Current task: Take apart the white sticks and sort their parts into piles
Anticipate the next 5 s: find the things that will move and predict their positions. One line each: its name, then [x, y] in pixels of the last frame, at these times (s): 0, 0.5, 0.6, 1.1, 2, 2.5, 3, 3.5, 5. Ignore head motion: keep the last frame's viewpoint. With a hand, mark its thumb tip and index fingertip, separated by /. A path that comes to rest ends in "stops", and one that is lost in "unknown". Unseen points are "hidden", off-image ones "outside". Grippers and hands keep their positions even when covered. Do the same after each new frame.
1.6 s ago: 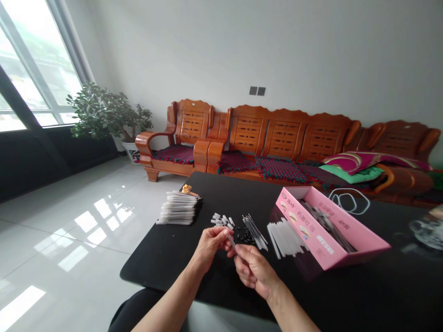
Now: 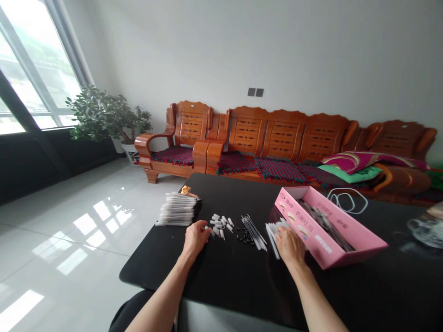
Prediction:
white pen barrel stick: hidden hidden hidden [175, 223] [177, 237] [222, 236] [221, 233] stops
left hand: [210, 228]/[209, 225] [208, 230]/[209, 226] [209, 230]/[209, 226] [206, 230]/[207, 222] [191, 231]/[193, 231] [231, 241]/[237, 239] [221, 226]/[225, 233] stops
right hand: [278, 235]/[277, 232] [273, 236]/[273, 233] [273, 235]/[273, 234] [273, 236]/[274, 233] [269, 231]/[270, 233] [242, 238]/[238, 254] [239, 239]/[235, 254] [238, 241]/[236, 252] [237, 242]/[235, 252]

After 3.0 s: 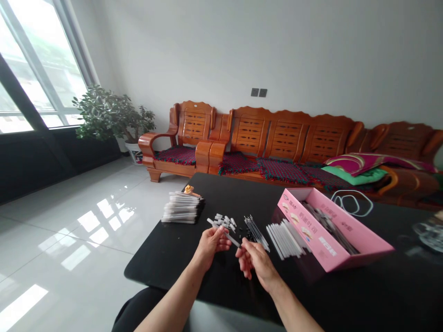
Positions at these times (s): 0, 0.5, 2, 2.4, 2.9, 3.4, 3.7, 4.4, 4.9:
white pen barrel stick: [224, 233] [223, 231] [222, 231] [216, 227] [213, 226] [220, 231] [203, 217] [207, 222] [231, 239]
thin dark pen refill: hidden hidden hidden hidden hidden [237, 243] [246, 245] [256, 234] hidden
left hand: [225, 226]/[228, 233] [224, 225]/[227, 231] [223, 224]/[226, 231] [219, 221]/[220, 227] [217, 221]/[218, 226] [222, 225]/[224, 230] [206, 215]/[209, 218] [212, 217]/[213, 222] [230, 231]/[232, 233]
right hand: [243, 239]/[238, 255] [242, 241]/[239, 253] [240, 242]/[238, 252] [240, 244]/[238, 251] [252, 244]/[253, 245] [242, 243]/[238, 248] [248, 247]/[247, 255] [262, 242]/[263, 251] [254, 238]/[251, 246]

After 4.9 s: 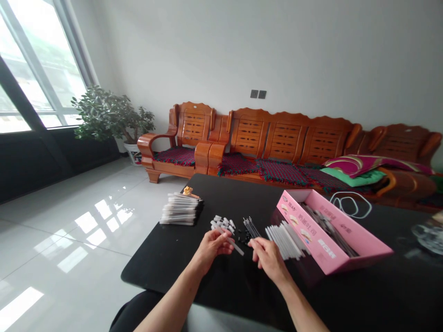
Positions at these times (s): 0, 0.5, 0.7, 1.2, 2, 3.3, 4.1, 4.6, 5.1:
white pen barrel stick: [230, 241] [241, 257] [239, 255] [241, 259] [240, 255] [268, 234] [275, 240] hidden hidden
small white pen cap: hidden hidden hidden hidden [229, 235] [209, 228] [214, 233] hidden hidden
left hand: [228, 233]/[231, 235] [228, 231]/[234, 233] [231, 234]/[235, 237] [230, 233]/[234, 237] [233, 235]/[236, 240] [212, 227]/[211, 228] [213, 236]/[213, 229] [215, 234]/[216, 227] [188, 221]/[189, 209]
right hand: [253, 240]/[249, 248] [242, 248]/[231, 258] [240, 248]/[231, 261] [239, 247]/[228, 256] [241, 246]/[234, 260] [268, 237]/[265, 237] [273, 243]/[272, 241] [274, 241]/[274, 235] [273, 239]/[273, 235]

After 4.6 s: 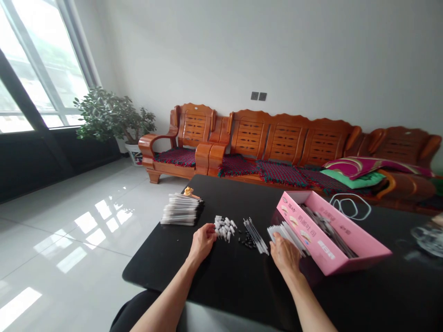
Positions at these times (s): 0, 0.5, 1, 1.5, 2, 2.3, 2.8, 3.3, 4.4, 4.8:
white pen barrel stick: [178, 223] [177, 222] [177, 226] [177, 231] [197, 245] [219, 243] [224, 235] stops
left hand: [216, 235]/[217, 228] [189, 221]/[190, 210] [186, 230]/[189, 222] [187, 232]/[190, 232] [211, 245]/[213, 245] [232, 248]/[234, 252] [227, 231]/[231, 236] stops
right hand: [274, 242]/[274, 236] [273, 240]/[273, 236] [272, 240]/[272, 235] [271, 240]/[271, 234] [248, 248]/[244, 247] [240, 245]/[234, 258] stops

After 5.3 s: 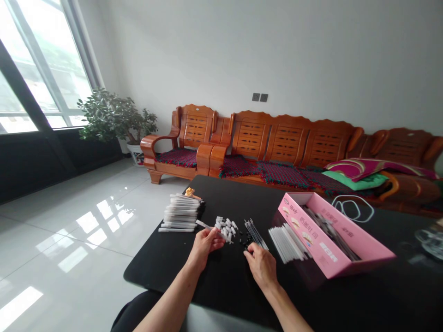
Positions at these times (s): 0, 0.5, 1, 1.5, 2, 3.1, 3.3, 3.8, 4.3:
white pen barrel stick: [213, 230] [219, 234] [190, 217] [226, 236] [237, 252] [237, 248] [237, 248] [238, 248] [241, 251]
thin dark pen refill: hidden [237, 248] [258, 238] hidden hidden hidden hidden hidden hidden
left hand: [219, 226]/[219, 232] [225, 230]/[226, 237] [196, 213]/[199, 216] [230, 236]/[233, 237] [226, 230]/[233, 231] [229, 232]/[233, 234] stops
right hand: [247, 250]/[248, 255] [242, 247]/[239, 252] [266, 245]/[264, 253] [251, 243]/[246, 252] [244, 251]/[235, 257] [239, 249]/[234, 259] [238, 249]/[233, 257] [237, 250]/[236, 259] [243, 249]/[236, 261]

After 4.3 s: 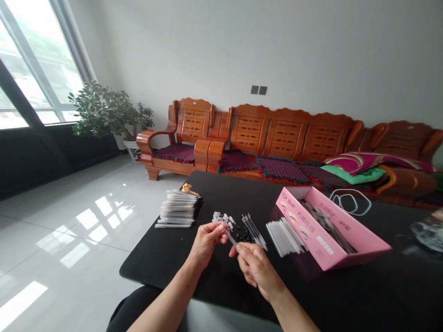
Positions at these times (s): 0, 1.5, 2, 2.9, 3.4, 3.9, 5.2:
white pen barrel stick: [236, 246] [269, 237] [267, 239] [268, 242] stops
white pen barrel stick: [174, 226] [174, 226] [172, 227] [218, 235] [219, 231] stops
left hand: [226, 227]/[229, 228] [208, 232]/[209, 223] [182, 226]/[184, 227] [231, 241]/[235, 242] [221, 225]/[226, 228] stops
right hand: [239, 244]/[232, 256] [270, 238]/[270, 239] [270, 236]/[270, 237] [240, 239]/[234, 253] stops

